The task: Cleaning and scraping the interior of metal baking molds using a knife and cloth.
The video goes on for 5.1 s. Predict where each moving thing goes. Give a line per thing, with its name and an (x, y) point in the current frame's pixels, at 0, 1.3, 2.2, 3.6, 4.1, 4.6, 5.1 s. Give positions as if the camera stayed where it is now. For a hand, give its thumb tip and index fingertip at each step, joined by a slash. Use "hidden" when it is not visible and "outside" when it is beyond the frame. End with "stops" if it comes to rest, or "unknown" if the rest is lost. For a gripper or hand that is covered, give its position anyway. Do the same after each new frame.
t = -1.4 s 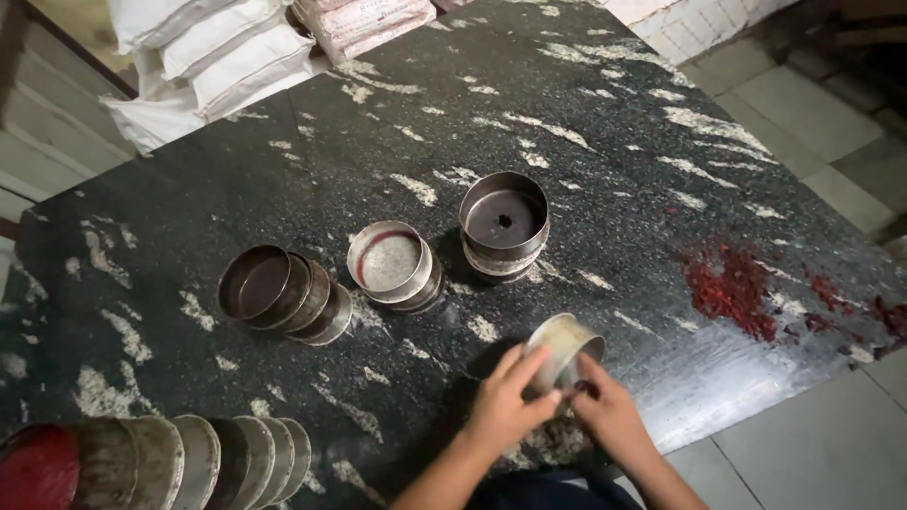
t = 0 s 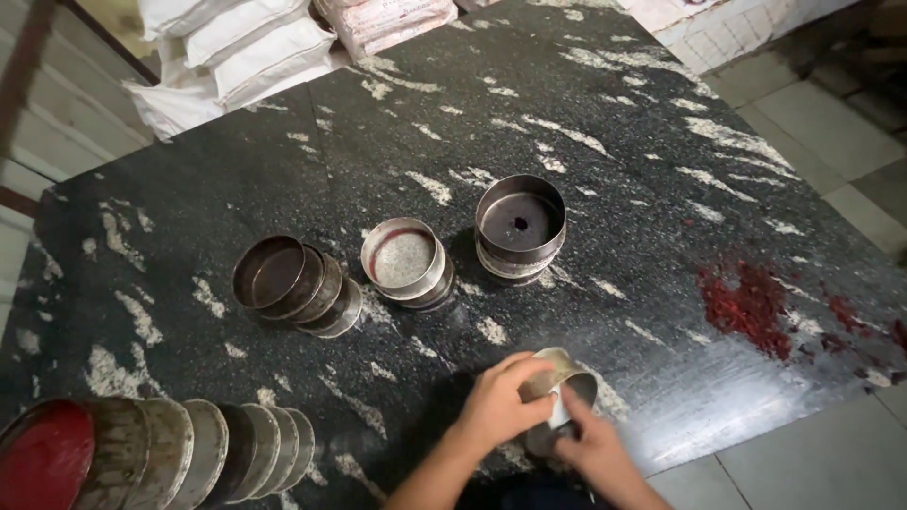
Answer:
round silver metal baking mold: (558, 394) (551, 389) (544, 396) (552, 382) (550, 375) (543, 370) (535, 372)
black-handled knife: (564, 424) (595, 433) (590, 443) (576, 423) (582, 419) (589, 416) (565, 407)
left hand: (549, 400)/(545, 361) (546, 399)/(537, 358) (539, 403)/(535, 359) (541, 397)/(537, 349) (541, 396)/(535, 350) (540, 388)/(530, 343) (527, 368)/(520, 334)
right hand: (562, 441)/(559, 387) (579, 429)/(568, 386) (571, 439)/(556, 396) (570, 434)/(557, 392) (571, 422)/(561, 377) (569, 419)/(564, 376) (578, 429)/(569, 400)

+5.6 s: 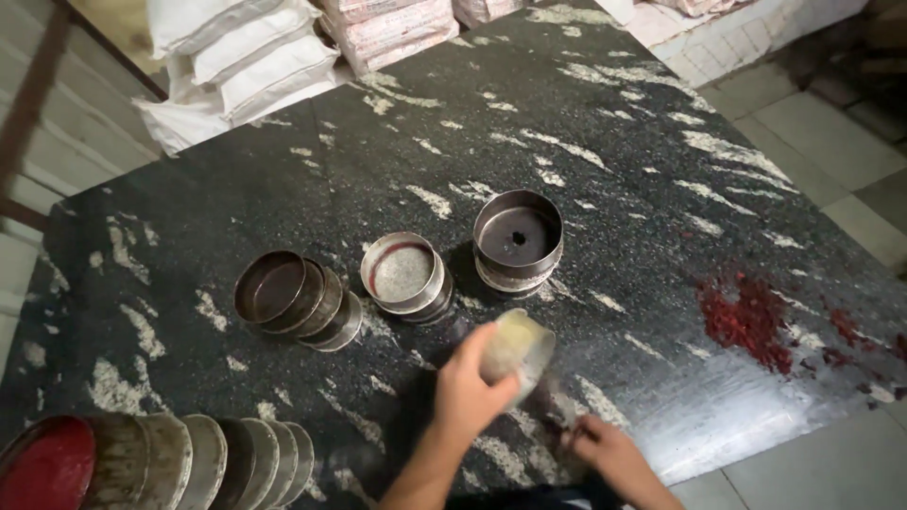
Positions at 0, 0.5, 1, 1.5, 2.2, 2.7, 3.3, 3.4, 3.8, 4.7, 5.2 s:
round silver metal baking mold: (517, 356) (537, 379) (557, 385) (569, 384) (564, 384) (569, 381) (561, 397) (558, 401) (557, 399) (565, 388) (557, 380)
black-handled knife: (563, 425) (581, 422) (572, 421) (577, 419) (584, 417) (588, 416) hidden hidden hidden (563, 411) (575, 418)
left hand: (517, 373)/(494, 329) (531, 402)/(506, 353) (540, 423)/(531, 374) (544, 418)/(529, 360) (551, 418)/(536, 356) (552, 420)/(546, 373) (551, 420)/(549, 373) (550, 425)/(543, 364) (547, 424)/(540, 360) (542, 417)/(539, 370) (547, 419)/(536, 377)
right hand: (571, 440)/(571, 432) (583, 409)/(568, 396) (563, 412)/(556, 388) (568, 399)/(566, 371) (580, 406)/(577, 380) (581, 405)/(571, 384) (560, 424)/(555, 404) (559, 426)/(552, 412) (561, 421)/(556, 403) (556, 420)/(552, 392) (567, 405)/(561, 386)

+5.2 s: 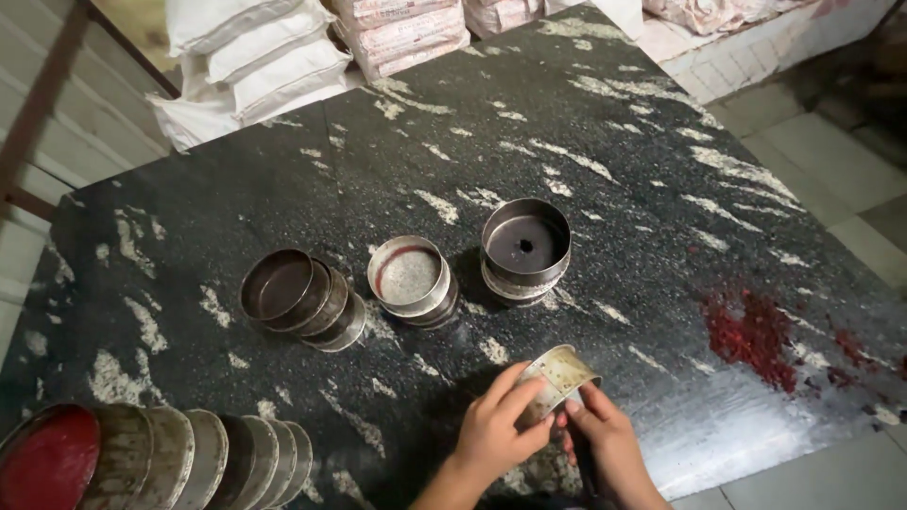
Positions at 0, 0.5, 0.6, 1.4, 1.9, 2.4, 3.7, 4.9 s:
round silver metal baking mold: (560, 382) (565, 391) (564, 398) (568, 395) (567, 406) (568, 412) (566, 407) (573, 391)
left hand: (549, 421)/(539, 379) (555, 424)/(544, 383) (555, 427)/(546, 385) (547, 432)/(542, 381) (552, 436)/(551, 387) (558, 438)/(557, 381) (551, 431)/(550, 378) (552, 429)/(547, 374)
right hand: (568, 408)/(562, 389) (567, 412)/(561, 395) (558, 427)/(554, 408) (566, 420)/(561, 396) (558, 437)/(552, 418) (562, 441)/(558, 427) (555, 437)/(549, 424) (574, 408)/(561, 396)

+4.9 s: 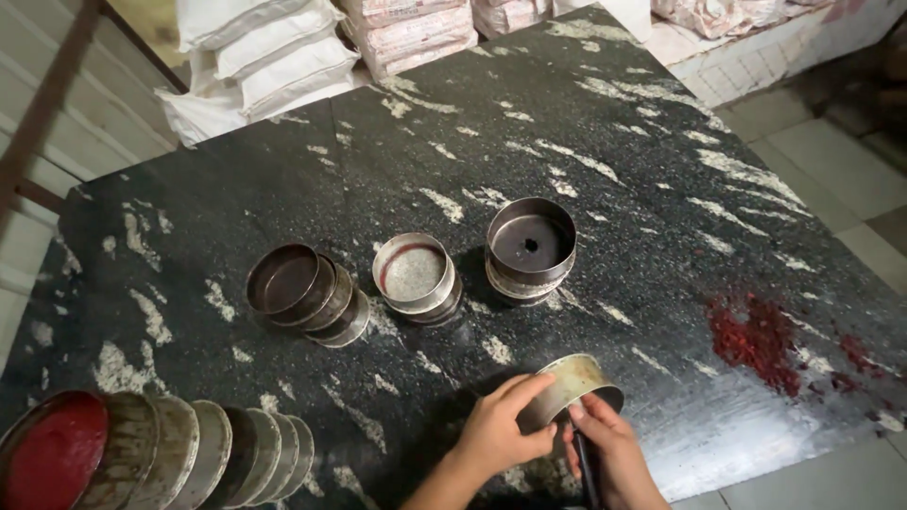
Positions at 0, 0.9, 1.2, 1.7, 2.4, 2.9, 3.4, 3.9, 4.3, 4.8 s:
round silver metal baking mold: (574, 391) (567, 392) (567, 402) (566, 392) (529, 369) (547, 349) (564, 353) (541, 332) (536, 335) (526, 329)
black-handled knife: (580, 432) (587, 433) (590, 432) (596, 430) (603, 429) (591, 404) (597, 386) (579, 403) (563, 416) (571, 412)
left hand: (553, 429)/(549, 374) (552, 427)/(545, 372) (558, 425)/(556, 369) (553, 411)/(558, 369) (529, 417)/(531, 371) (532, 383)/(519, 346) (546, 391)/(526, 335) (525, 373)/(503, 329) (526, 375)/(504, 328) (523, 373)/(495, 329)
right hand: (575, 409)/(561, 397) (578, 418)/(570, 411) (552, 436)/(544, 421) (556, 447)/(541, 422) (600, 456)/(605, 414) (594, 426)/(602, 392) (583, 391)/(588, 375) (564, 437)/(554, 377) (577, 439)/(561, 388) (581, 443)/(570, 400)

